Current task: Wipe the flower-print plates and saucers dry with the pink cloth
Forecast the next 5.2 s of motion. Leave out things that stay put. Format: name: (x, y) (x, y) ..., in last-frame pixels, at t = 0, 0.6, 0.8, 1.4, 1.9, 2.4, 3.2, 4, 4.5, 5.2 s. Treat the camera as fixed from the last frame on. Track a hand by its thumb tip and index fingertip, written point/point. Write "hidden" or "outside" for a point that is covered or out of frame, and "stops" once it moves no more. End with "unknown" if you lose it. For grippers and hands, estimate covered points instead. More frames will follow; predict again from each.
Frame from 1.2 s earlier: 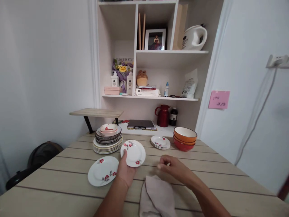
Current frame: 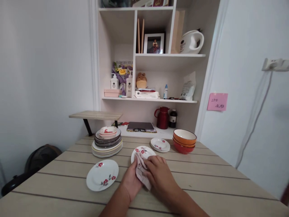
white saucer with red flowers: (143, 159) (149, 167) (147, 165) (143, 161) (150, 167) (148, 168) (137, 157) (153, 171) (149, 167) (149, 166)
pink cloth: (143, 170) (148, 161) (148, 164) (149, 162) (153, 159) (145, 163) (145, 176) (150, 160) (145, 167) (145, 168)
left hand: (140, 158)/(147, 158) (144, 158)/(153, 158) (143, 157)/(151, 157) (138, 155)/(147, 154) (143, 157)/(152, 157) (144, 159)/(153, 160) (133, 155)/(139, 155) (146, 159)/(156, 161) (142, 157)/(152, 158) (143, 157)/(152, 158)
right hand: (146, 171)/(142, 167) (156, 170)/(148, 159) (153, 172)/(149, 164) (154, 169)/(151, 164) (157, 164)/(154, 159) (151, 170)/(147, 165) (153, 178)/(145, 173) (154, 166)/(149, 158) (151, 172)/(145, 165) (152, 173)/(145, 164)

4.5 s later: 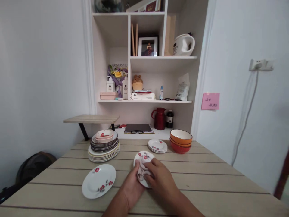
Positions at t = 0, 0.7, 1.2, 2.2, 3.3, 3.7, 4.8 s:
white saucer with red flowers: (146, 169) (146, 169) (139, 162) (148, 172) (150, 168) (153, 164) (153, 162)
pink cloth: (143, 170) (142, 171) (147, 162) (141, 165) (145, 162) (151, 159) (153, 165)
left hand: (139, 160)/(149, 160) (140, 160)/(149, 160) (134, 157)/(142, 154) (145, 164)/(149, 160) (144, 164)/(135, 154) (145, 164)/(144, 152) (147, 166)/(143, 171)
right hand: (149, 175)/(143, 167) (149, 175)/(143, 167) (154, 168)/(149, 161) (146, 172)/(143, 157) (154, 158)/(146, 159) (158, 157)/(151, 155) (160, 155)/(152, 155)

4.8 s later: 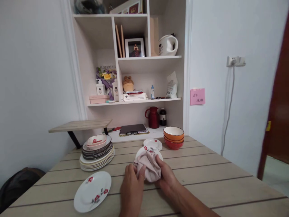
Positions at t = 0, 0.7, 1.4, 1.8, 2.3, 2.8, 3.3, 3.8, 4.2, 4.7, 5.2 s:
white saucer with red flowers: (149, 163) (146, 166) (147, 166) (148, 165) (146, 168) (145, 168) (147, 167) (146, 170) (143, 173) (146, 167) (148, 169)
pink cloth: (148, 166) (151, 168) (151, 170) (156, 172) (155, 176) (155, 175) (152, 173) (139, 169) (149, 170) (155, 176) (135, 167)
left hand: (142, 169)/(138, 174) (152, 184)/(155, 174) (149, 181)/(154, 168) (153, 186)/(159, 170) (150, 182)/(159, 176) (149, 180)/(157, 175) (147, 180)/(153, 174) (136, 172)/(139, 164) (143, 178)/(150, 166) (149, 182)/(156, 174) (135, 172)/(136, 165)
right hand: (155, 155)/(147, 156) (152, 158)/(147, 160) (152, 159)/(146, 160) (155, 156)/(148, 161) (152, 157)/(145, 164) (153, 158)/(146, 163) (154, 156)/(147, 160) (151, 158)/(144, 160) (149, 159)/(142, 163) (152, 157)/(146, 163) (153, 158)/(147, 159)

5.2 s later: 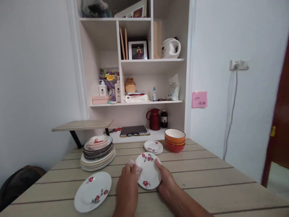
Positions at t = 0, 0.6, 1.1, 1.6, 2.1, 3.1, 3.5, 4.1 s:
white saucer with red flowers: (149, 171) (145, 174) (144, 172) (146, 170) (147, 174) (145, 172) (146, 176) (144, 179)
pink cloth: (136, 168) (136, 165) (154, 177) (154, 176) (136, 167) (154, 177) (135, 165) (137, 164)
left hand: (136, 173)/(137, 167) (133, 173)/(137, 163) (151, 185)/(157, 175) (151, 184)/(156, 175) (136, 173)/(137, 164) (153, 186)/(157, 179) (134, 169)/(135, 162) (136, 171)/(140, 162)
right hand: (154, 160)/(148, 161) (149, 161)/(142, 163) (150, 161)/(145, 167) (151, 161)/(147, 166) (151, 161)/(145, 163) (151, 161)/(147, 166) (149, 162)/(144, 164) (147, 164)/(141, 166)

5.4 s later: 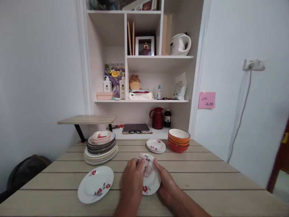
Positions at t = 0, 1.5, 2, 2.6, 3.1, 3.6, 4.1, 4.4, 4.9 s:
white saucer with red flowers: (147, 174) (149, 172) (146, 171) (146, 170) (151, 168) (147, 173) (145, 174) (151, 169) (147, 173)
pink cloth: (145, 166) (136, 164) (153, 174) (152, 171) (151, 172) (140, 162) (149, 167) (145, 171) (136, 162)
left hand: (140, 170)/(144, 160) (133, 168)/(135, 159) (149, 178)/(155, 167) (153, 179)/(158, 169) (147, 179)/(153, 170) (136, 171)/(141, 160) (145, 178)/(152, 167) (143, 176)/(146, 169) (133, 171)/(137, 157)

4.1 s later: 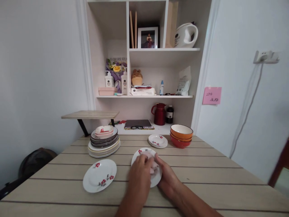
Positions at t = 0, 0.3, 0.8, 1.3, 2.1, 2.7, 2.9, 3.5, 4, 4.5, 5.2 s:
white saucer with red flowers: (147, 167) (153, 163) (149, 167) (147, 164) (147, 163) (148, 165) (148, 164) (151, 162) (148, 167) (146, 166) (149, 162)
pink cloth: (151, 161) (147, 164) (138, 156) (155, 167) (156, 167) (153, 161) (154, 162) (154, 159) (144, 156) (153, 165) (158, 167)
left hand: (147, 171)/(154, 161) (145, 169)/(148, 163) (135, 164)/(139, 151) (156, 175)/(163, 168) (158, 175)/(163, 168) (150, 174)/(158, 157) (148, 175)/(157, 155) (145, 167)/(154, 162) (138, 161)/(142, 155) (146, 166)/(150, 160) (150, 178)/(157, 161)
right hand: (153, 154)/(146, 158) (159, 152)/(151, 154) (154, 155)/(146, 156) (156, 154)/(150, 161) (156, 154)/(150, 161) (155, 153)/(149, 157) (156, 153)/(149, 156) (159, 151)/(150, 154) (154, 154)/(145, 156) (154, 154)/(145, 158) (157, 152)/(149, 157)

